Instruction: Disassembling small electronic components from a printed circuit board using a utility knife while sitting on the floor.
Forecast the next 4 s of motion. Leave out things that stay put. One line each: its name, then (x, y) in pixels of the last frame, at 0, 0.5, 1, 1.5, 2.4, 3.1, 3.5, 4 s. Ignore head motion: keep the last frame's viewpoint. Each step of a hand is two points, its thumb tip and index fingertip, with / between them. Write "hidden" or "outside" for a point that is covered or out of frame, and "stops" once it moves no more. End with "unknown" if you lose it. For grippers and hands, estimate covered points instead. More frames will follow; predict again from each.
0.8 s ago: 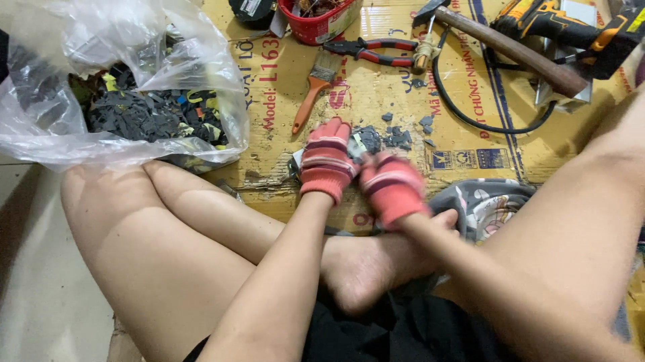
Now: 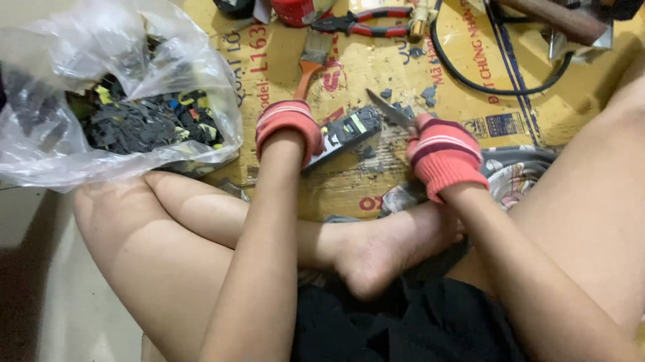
utility knife with steel blade: (397, 114) (419, 102) (423, 95) (383, 131) (393, 106) (401, 98) (399, 96) (414, 88)
gray and white rectangular circuit board module: (341, 137) (352, 130) (356, 130) (317, 145) (337, 140) stops
left hand: (332, 133)/(324, 102) (349, 124)/(349, 119) (361, 121)/(356, 119) (348, 125)/(352, 118) (201, 116)/(183, 110) (185, 142)/(177, 130) (186, 133)/(184, 129) (224, 127)/(230, 116)
right hand: (393, 143)/(389, 138) (423, 135)/(430, 127) (435, 119)/(434, 119) (405, 135)/(404, 125) (403, 128)/(403, 122) (414, 124)/(410, 119) (412, 126)/(409, 123) (430, 102)/(431, 104)

